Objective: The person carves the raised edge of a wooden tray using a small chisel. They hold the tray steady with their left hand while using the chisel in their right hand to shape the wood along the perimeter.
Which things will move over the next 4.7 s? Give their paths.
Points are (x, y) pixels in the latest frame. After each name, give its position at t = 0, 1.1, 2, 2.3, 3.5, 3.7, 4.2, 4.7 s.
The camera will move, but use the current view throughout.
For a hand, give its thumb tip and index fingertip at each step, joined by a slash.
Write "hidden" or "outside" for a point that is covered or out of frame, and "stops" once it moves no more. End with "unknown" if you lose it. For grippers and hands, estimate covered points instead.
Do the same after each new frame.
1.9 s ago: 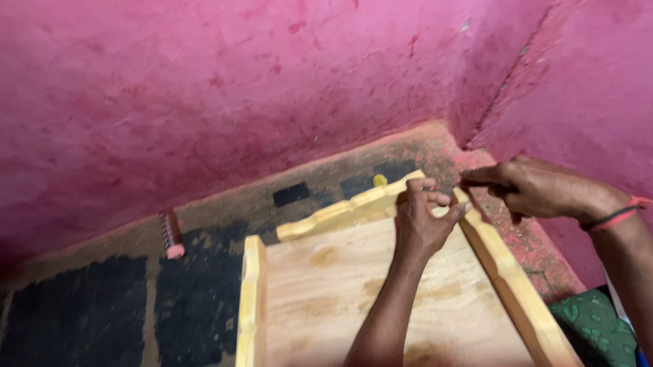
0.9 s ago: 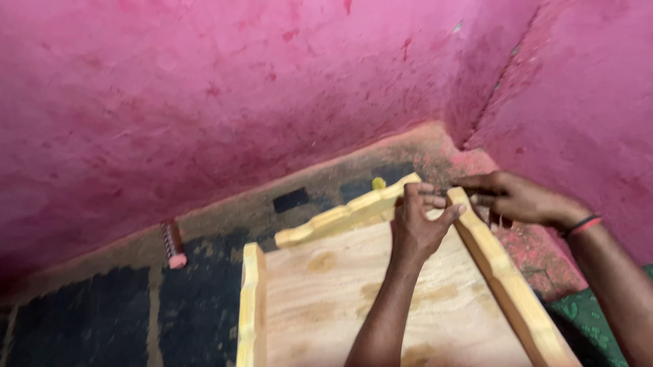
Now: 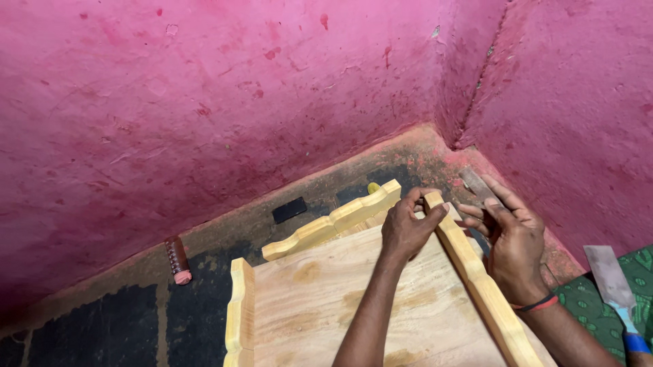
folded piece of sandpaper: (477, 187) (454, 202) (465, 199) (459, 197) (454, 196) (444, 198) (441, 195) (459, 201)
left hand: (447, 205)/(436, 193) (443, 218)/(423, 204) stops
right hand: (492, 199)/(484, 176) (464, 207)/(444, 198) (473, 200)/(454, 192) (466, 208)/(449, 201) (459, 207)/(437, 198) (458, 205)/(438, 196) (462, 198)/(444, 189) (466, 213)/(447, 203)

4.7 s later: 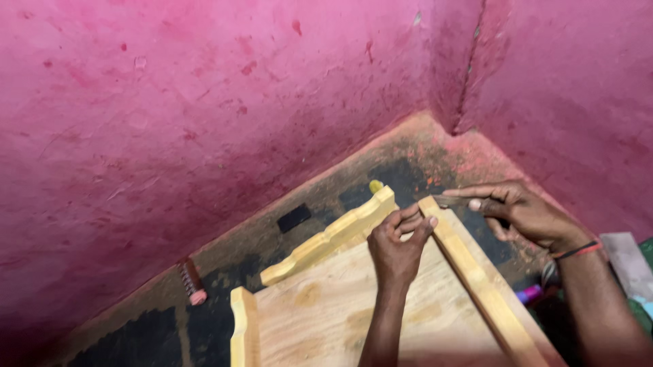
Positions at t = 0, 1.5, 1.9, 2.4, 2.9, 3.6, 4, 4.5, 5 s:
folded piece of sandpaper: (454, 201) (455, 214) (467, 175) (457, 202) (448, 204) (447, 201) (451, 201) (467, 201) (460, 203)
right hand: (461, 213)/(442, 204) (463, 212)/(447, 199) (476, 190)/(461, 182) (457, 210)/(449, 188) (454, 211)/(438, 197) (455, 210)/(437, 199) (452, 213)/(440, 202) (461, 211)/(452, 198) (461, 212)/(450, 202)

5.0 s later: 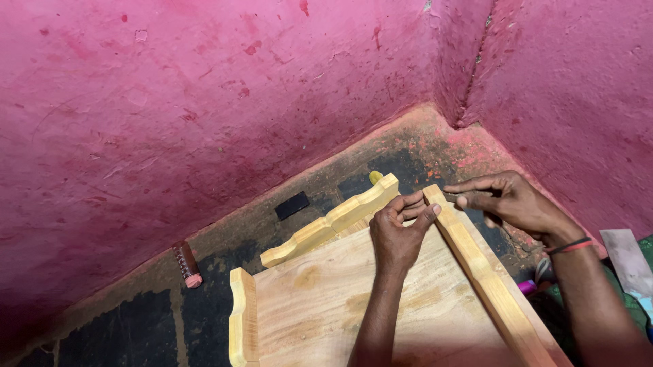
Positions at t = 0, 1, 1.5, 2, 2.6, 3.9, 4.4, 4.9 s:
folded piece of sandpaper: (462, 195) (459, 194) (448, 191) (459, 191) (455, 191) (452, 181) (437, 187) (441, 184)
right hand: (463, 204)/(452, 194) (464, 200)/(448, 189) (447, 193)/(428, 186) (457, 198)/(440, 187) (448, 195)/(434, 185) (457, 192)/(442, 175) (452, 193)/(436, 173) (453, 192)/(436, 175)

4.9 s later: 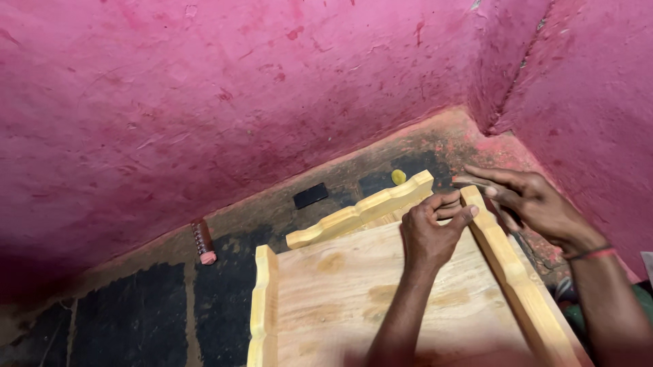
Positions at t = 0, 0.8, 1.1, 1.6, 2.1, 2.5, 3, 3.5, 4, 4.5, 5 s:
folded piece of sandpaper: (473, 183) (468, 185) (465, 184) (499, 180) (470, 181) (478, 189) (464, 187) (468, 177) (455, 182) (433, 186) (414, 186)
left hand: (470, 212)/(452, 199) (472, 208)/(453, 194) (473, 209)/(454, 196) (474, 210)/(456, 196) (473, 209)/(454, 196) (470, 209)/(454, 194) (464, 215)/(448, 200) (461, 209)/(446, 198) (460, 208)/(446, 196) (443, 196)/(428, 186) (411, 195)/(408, 194)
right hand: (486, 192)/(468, 174) (487, 196)/(474, 176) (484, 192)/(469, 171) (481, 197)/(463, 172) (488, 199)/(470, 174) (480, 196)/(469, 168) (476, 206)/(456, 178) (482, 188)/(456, 166) (489, 189)/(428, 177) (460, 183)/(425, 174) (451, 182)/(453, 148)

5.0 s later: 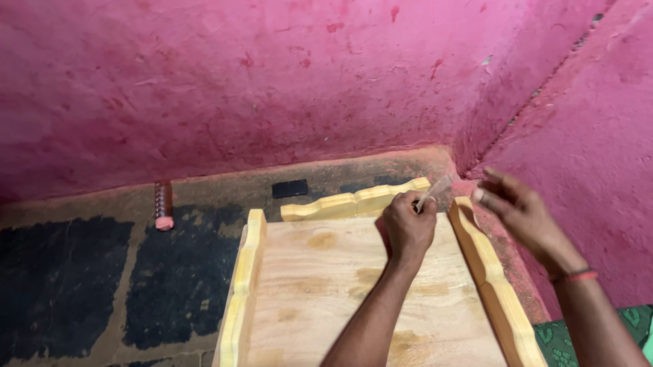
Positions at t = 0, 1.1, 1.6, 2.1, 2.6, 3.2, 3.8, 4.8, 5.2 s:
folded piece of sandpaper: (436, 193) (448, 204) (445, 205) (444, 202) (443, 203) (441, 203) (441, 201) (446, 197) (448, 200)
left hand: (432, 200)/(427, 200) (452, 217)/(449, 194) (451, 216)/(445, 185) (453, 216)/(445, 186) (452, 218)/(446, 189) (447, 218)/(441, 194) (445, 213)/(443, 191) (449, 207)/(449, 185) (450, 209)/(450, 191)
right hand: (473, 194)/(477, 168) (461, 224)/(450, 205) (462, 223)/(449, 204) (460, 219)/(450, 203) (460, 225)/(447, 204) (460, 223)/(448, 204) (458, 221)/(446, 208) (464, 225)/(451, 210) (465, 225)/(452, 210)

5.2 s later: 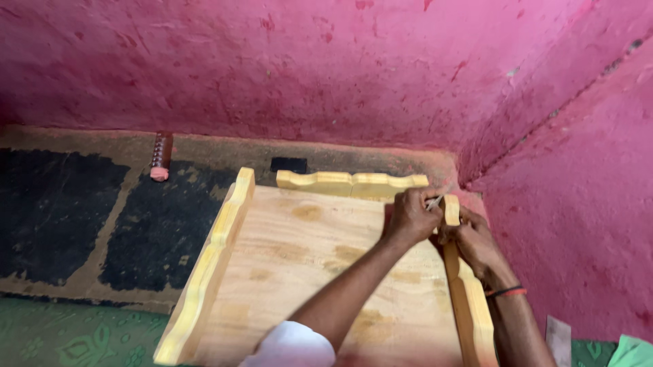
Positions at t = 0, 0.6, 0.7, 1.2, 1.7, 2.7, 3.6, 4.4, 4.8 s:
right hand: (445, 228)/(437, 211) (449, 232)/(442, 216) (450, 232)/(443, 216) (450, 234)/(443, 218) (449, 237)/(440, 217) (451, 238)/(443, 206) stops

